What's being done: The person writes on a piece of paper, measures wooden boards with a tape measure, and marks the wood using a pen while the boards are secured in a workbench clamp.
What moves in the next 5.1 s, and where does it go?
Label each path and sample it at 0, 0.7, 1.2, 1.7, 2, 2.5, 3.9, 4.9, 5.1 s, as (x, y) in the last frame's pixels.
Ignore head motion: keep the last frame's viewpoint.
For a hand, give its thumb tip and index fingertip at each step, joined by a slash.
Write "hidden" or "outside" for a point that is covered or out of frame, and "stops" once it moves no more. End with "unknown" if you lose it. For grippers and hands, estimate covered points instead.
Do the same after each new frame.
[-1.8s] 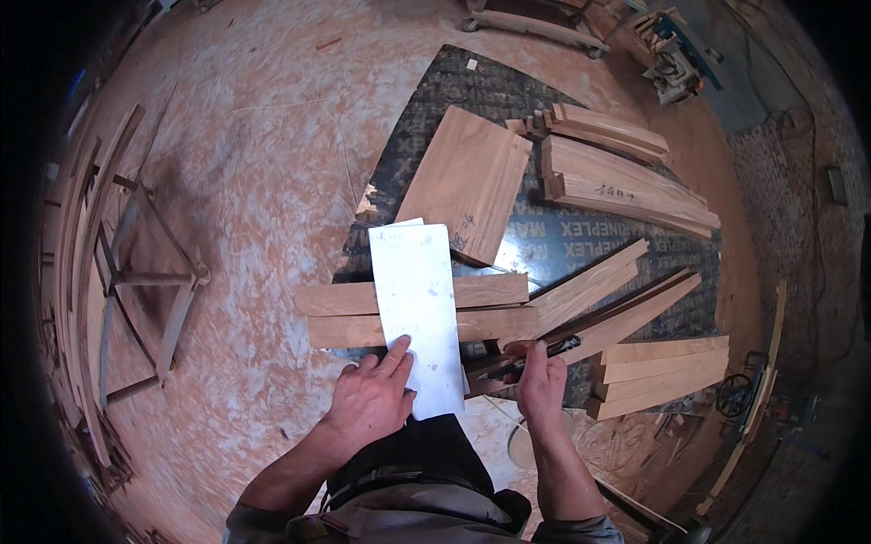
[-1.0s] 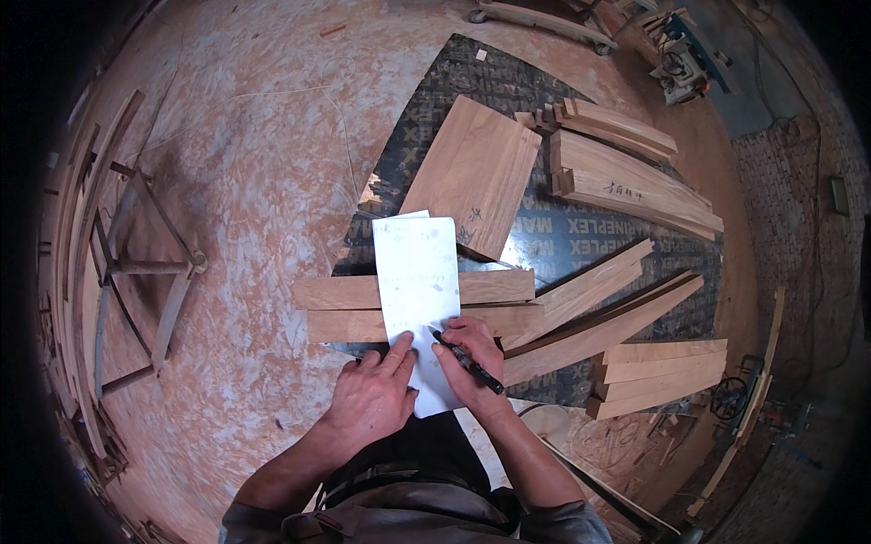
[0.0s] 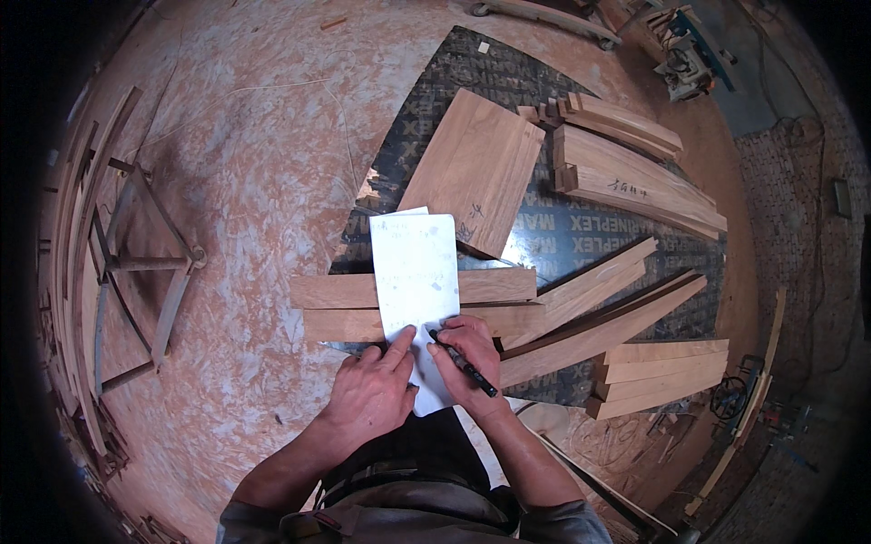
black marker pen: (463, 363) (462, 362) (466, 362) (468, 362) (467, 361) (471, 360) (478, 358) stops
right hand: (431, 349)/(443, 338) (431, 349)/(440, 339) (434, 348)/(444, 337) (436, 346)/(446, 337) (436, 345)/(447, 336) (439, 345)/(449, 336) (444, 344)/(454, 334) stops

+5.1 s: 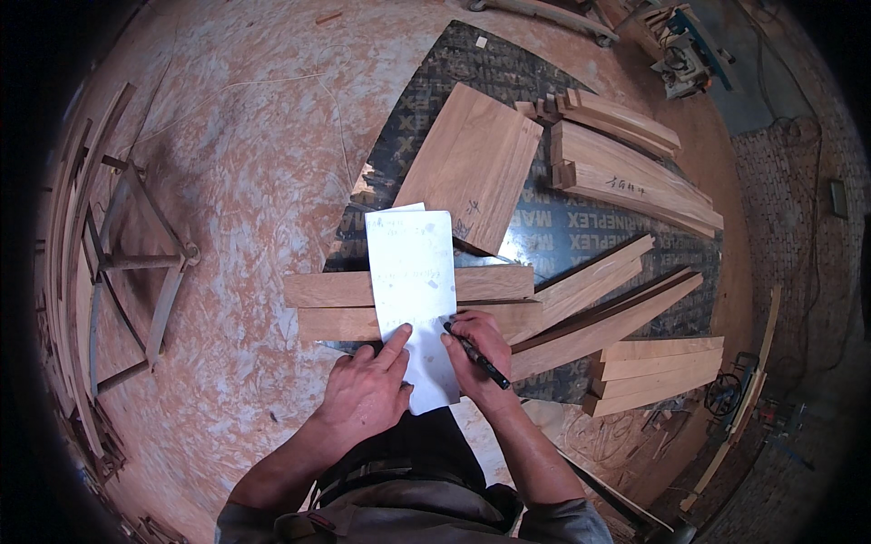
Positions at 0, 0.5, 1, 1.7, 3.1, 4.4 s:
folded white paper sheet: (414, 305) (414, 305) (413, 304) (414, 306) (477, 317) (149, 511)
black marker pen: (476, 356) (482, 358) (484, 357) (511, 364) (524, 341) (138, 496)
left hand: (403, 393)/(400, 358) (404, 393)/(400, 357) (403, 392)/(400, 357) (405, 388)/(400, 356) (338, 413)/(341, 391) (160, 524)/(159, 517)
right hand: (444, 339)/(455, 332) (448, 342)/(458, 333) (451, 340)/(460, 333) (481, 348)/(486, 341) (495, 347)/(493, 338) (143, 504)/(141, 496)

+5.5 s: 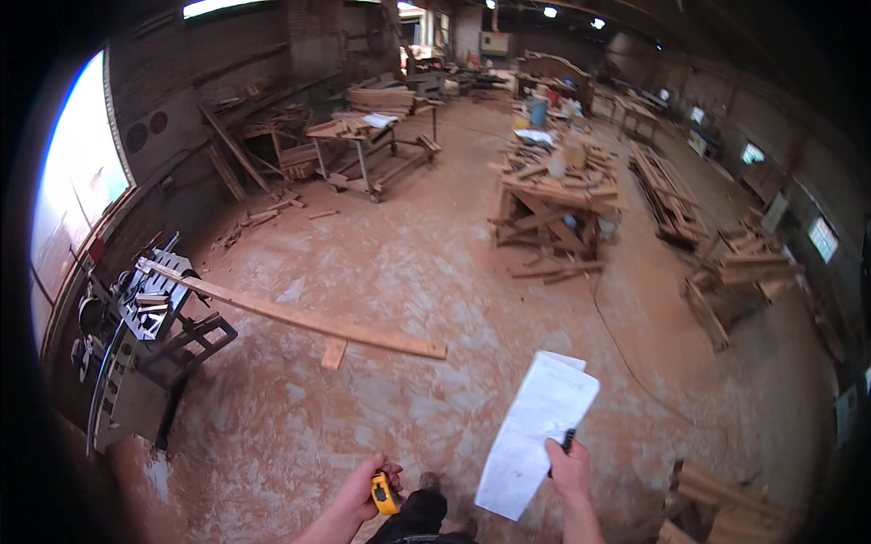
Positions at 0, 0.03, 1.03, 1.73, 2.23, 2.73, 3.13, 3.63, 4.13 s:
folded white paper sheet: (536, 432) (539, 422) (432, 253) (395, 193) (337, 171) (328, 151) (326, 142) stops
black marker pen: (565, 446) (567, 434) (461, 257) (411, 194) (347, 173) (335, 152) (338, 137) (351, 133) (339, 128)
yellow tape measure: (385, 494) (383, 484) (444, 284) (392, 203) (334, 177) (323, 155) (323, 145) (317, 141) (325, 142)
left hand: (380, 459)/(394, 468) (378, 450)/(392, 458) (439, 279)/(434, 282) (389, 203)/(389, 203) (331, 178)/(331, 177) (322, 155)/(320, 154) (320, 144)/(320, 145) (316, 140)/(317, 141) (325, 141)/(325, 143)
right hand: (549, 441)/(546, 439) (552, 430)/(549, 431) (452, 263)/(457, 267) (402, 197)/(404, 203) (343, 172)/(345, 179) (329, 152)/(333, 157) (334, 136)/(334, 141) (349, 133)/(349, 135) (338, 128)/(337, 130)

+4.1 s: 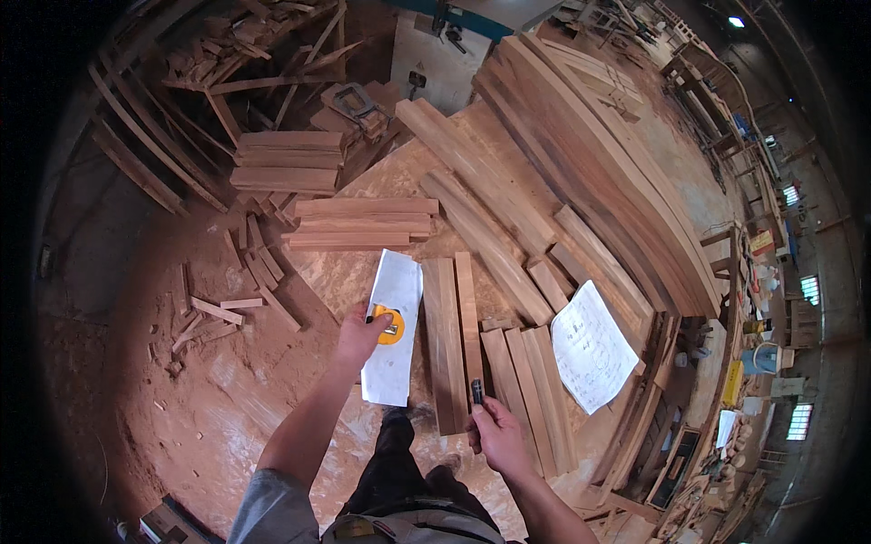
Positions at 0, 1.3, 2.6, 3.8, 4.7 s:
folded white paper sheet: (393, 328) (368, 334) stops
yellow tape measure: (386, 325) (359, 329) stops
left hand: (385, 315)/(382, 308) outside outside outside unknown
right hand: (475, 408)/(470, 415) (403, 412)/(404, 396) (233, 528)/(233, 519) outside outside

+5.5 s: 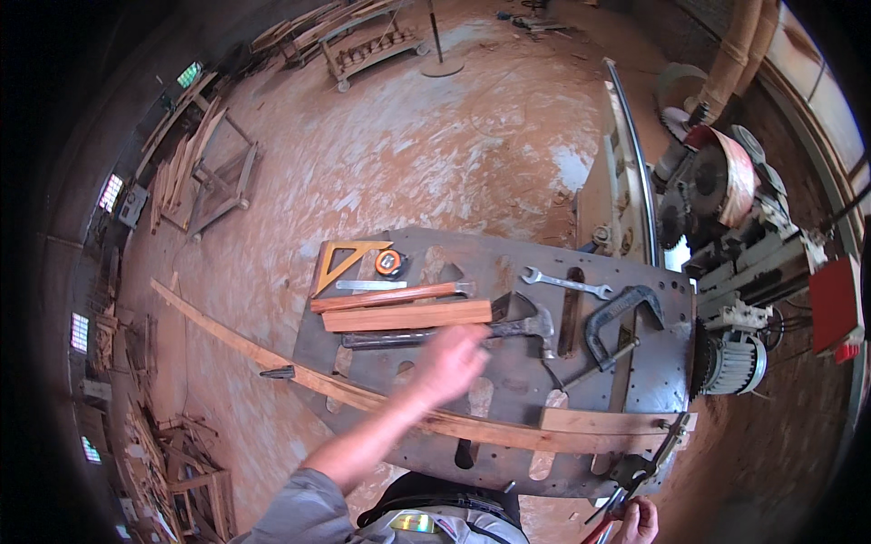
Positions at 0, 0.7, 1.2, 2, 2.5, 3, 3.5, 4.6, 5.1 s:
left hand: (480, 357)/(481, 335) (451, 421)/(464, 412) outside/(459, 543) outside outside outside outside (374, 500)/(374, 484) (401, 439)/(404, 424)
right hand: (632, 506)/(628, 503) (506, 533)/(509, 531) outside outside outside outside outside outside outside

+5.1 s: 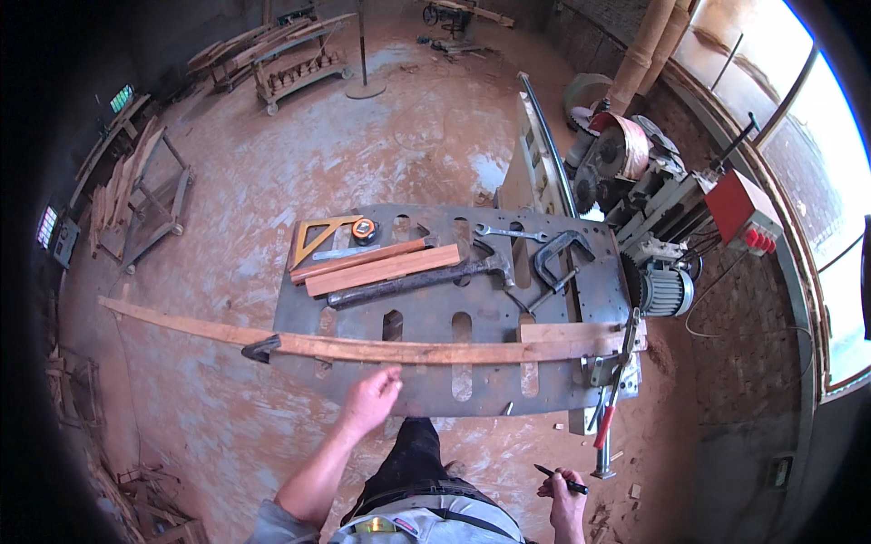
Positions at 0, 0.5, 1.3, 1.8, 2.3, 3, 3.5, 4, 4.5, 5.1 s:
black marker pen: (562, 480) (549, 454) (594, 429) (623, 425) (617, 412) hidden hidden hidden hidden hidden
short rectangular wooden piece: (384, 271) (385, 275) (410, 308) (424, 331) (450, 322) (459, 330) (480, 330) (464, 325) (471, 322) (471, 323)
left hand: (395, 384)/(394, 371) (368, 286)/(362, 265) (380, 318)/(382, 299) (402, 342)/(403, 325) (453, 350)/(452, 324) (535, 371)/(544, 341) (543, 370)/(555, 335) (543, 373)/(555, 337) (543, 373)/(556, 335) (539, 367)/(552, 330)
right hand: (555, 475)/(554, 473) (538, 454)/(539, 452) (573, 428)/(576, 422) (601, 422)/(609, 413) (596, 418)/(596, 410) (652, 378)/(651, 372) (741, 285)/(740, 288) (749, 238)/(746, 250) (754, 237)/(742, 256) (579, 411)/(585, 412)

